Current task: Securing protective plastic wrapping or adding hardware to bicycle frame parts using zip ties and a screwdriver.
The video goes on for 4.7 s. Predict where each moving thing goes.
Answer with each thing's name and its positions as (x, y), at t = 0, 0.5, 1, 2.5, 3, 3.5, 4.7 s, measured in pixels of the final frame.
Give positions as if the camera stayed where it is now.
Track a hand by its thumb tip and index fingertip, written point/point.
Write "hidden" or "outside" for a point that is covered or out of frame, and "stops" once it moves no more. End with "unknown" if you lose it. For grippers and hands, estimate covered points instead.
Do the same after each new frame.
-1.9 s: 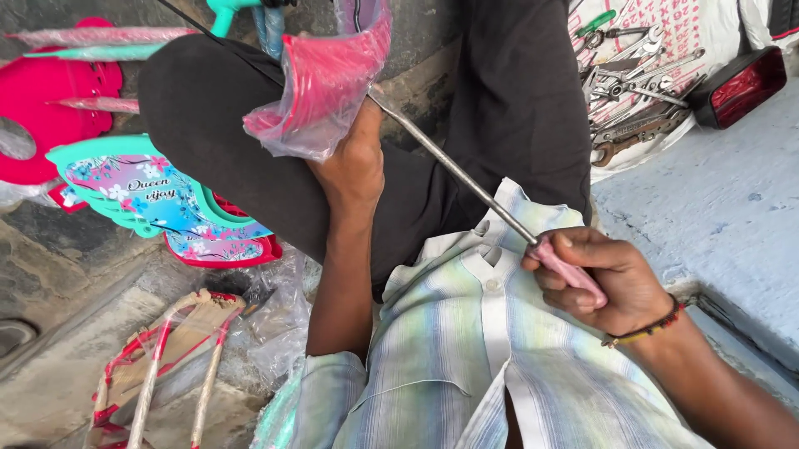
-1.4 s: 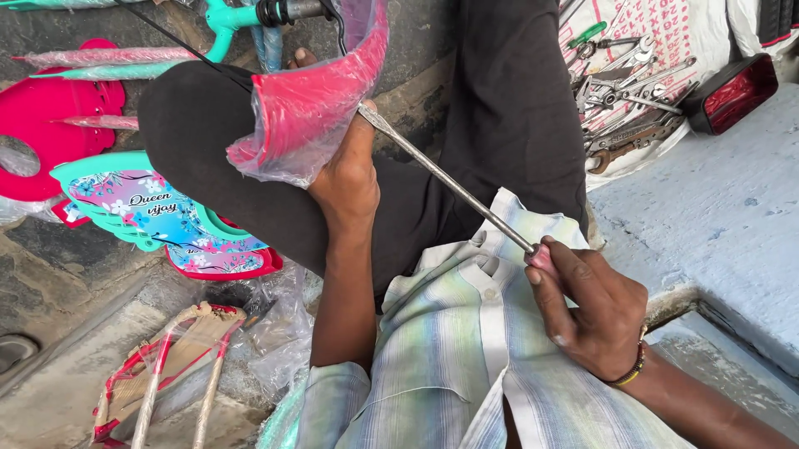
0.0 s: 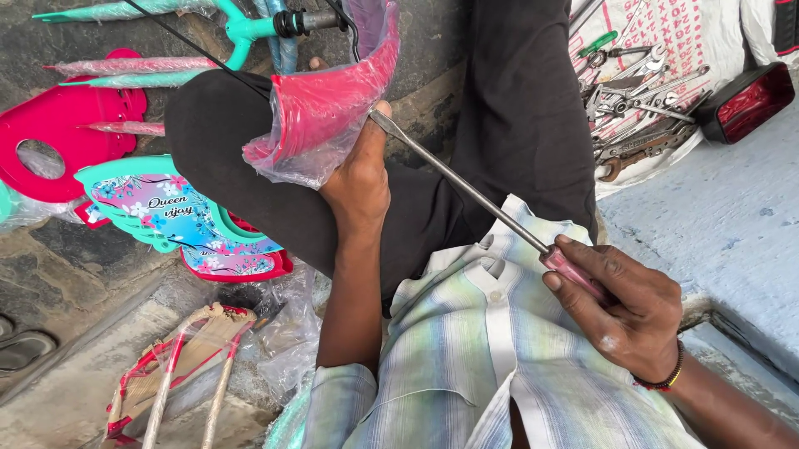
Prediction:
pink-handled screwdriver: (497, 212) (496, 214) (493, 209) (494, 217) (490, 201) (481, 209) (594, 113)
plastic-wrapped pink mudguard with wire stays: (343, 90) (342, 87) (347, 69) (347, 84) (344, 64) (345, 70) (350, 44)
left hand: (382, 111)/(350, 79) (377, 110)/(354, 88) (378, 99)/(363, 88) (380, 108)/(343, 69) (374, 97)/(351, 79) (376, 96)/(347, 74) (345, 95)/(331, 80)
right hand: (548, 273)/(558, 244) (556, 271)/(554, 251) (557, 252)/(536, 262) (551, 277)/(566, 249) (554, 274)/(550, 245) (544, 270)/(552, 247) (614, 134)/(615, 121)

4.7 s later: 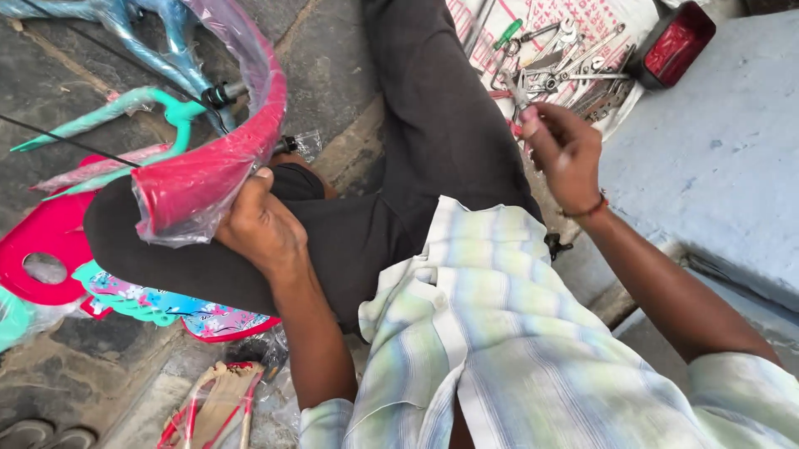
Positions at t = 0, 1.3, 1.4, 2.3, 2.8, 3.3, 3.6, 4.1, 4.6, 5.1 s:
pink-handled screwdriver: (519, 110) (522, 126) (522, 126) (522, 126) (522, 126) (522, 126) (522, 126) (522, 126) (527, 133) (532, 139)
plastic-wrapped pink mudguard with wire stays: (253, 135) (379, 117) (372, 128) (371, 119) (371, 117) (380, 114) (258, 103) (228, 38) (337, 102) (268, 113)
small dark socket tool: (539, 31) (539, 31) (539, 31) (539, 31) (539, 31) (539, 31) (539, 31) (539, 31) (575, 67) (564, 7)
left hand: (264, 177)/(245, 170) (388, 221)/(304, 218) (381, 209)/(297, 207) (369, 205)/(302, 190) (365, 209)/(309, 190) (356, 251)/(318, 206) (372, 229)/(333, 183) (399, 169)/(333, 146) (330, 149)/(299, 134) (289, 159)/(248, 151)
right hand: (526, 134)/(526, 120) (402, 31)/(394, 40) (410, 30)/(395, 42) (419, 25)/(387, 44) (414, 24)/(383, 44) (366, 46)/(359, 58) (298, 151)/(306, 149) (256, 153)/(247, 119) (546, 81)/(544, 82) (531, 125)/(541, 118)

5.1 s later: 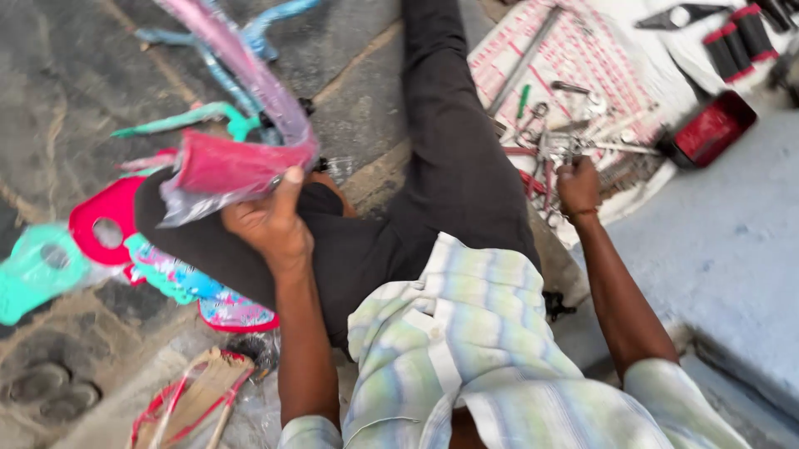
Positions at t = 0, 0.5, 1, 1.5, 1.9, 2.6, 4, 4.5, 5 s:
pink-handled screwdriver: (557, 177) (394, 243) (398, 257) (392, 261) (407, 262) (559, 123) (559, 123) (559, 123) hidden
plastic-wrapped pink mudguard with wire stays: (281, 125) (246, 157) (241, 153) (253, 153) (244, 155) (276, 139) outside outside (43, 73)
left hand: (294, 166)/(259, 155) (297, 177)/(265, 168) (294, 171)/(269, 164) (289, 179)/(278, 174) (287, 173)/(270, 168) (347, 224)/(293, 183) outside outside outside
right hand: (557, 163)/(569, 158) (444, 306)/(454, 268) (450, 320)/(436, 296) (431, 326)/(433, 309) (451, 327)/(455, 298) (445, 144)/(449, 128) outside outside (643, 177)/(683, 103)

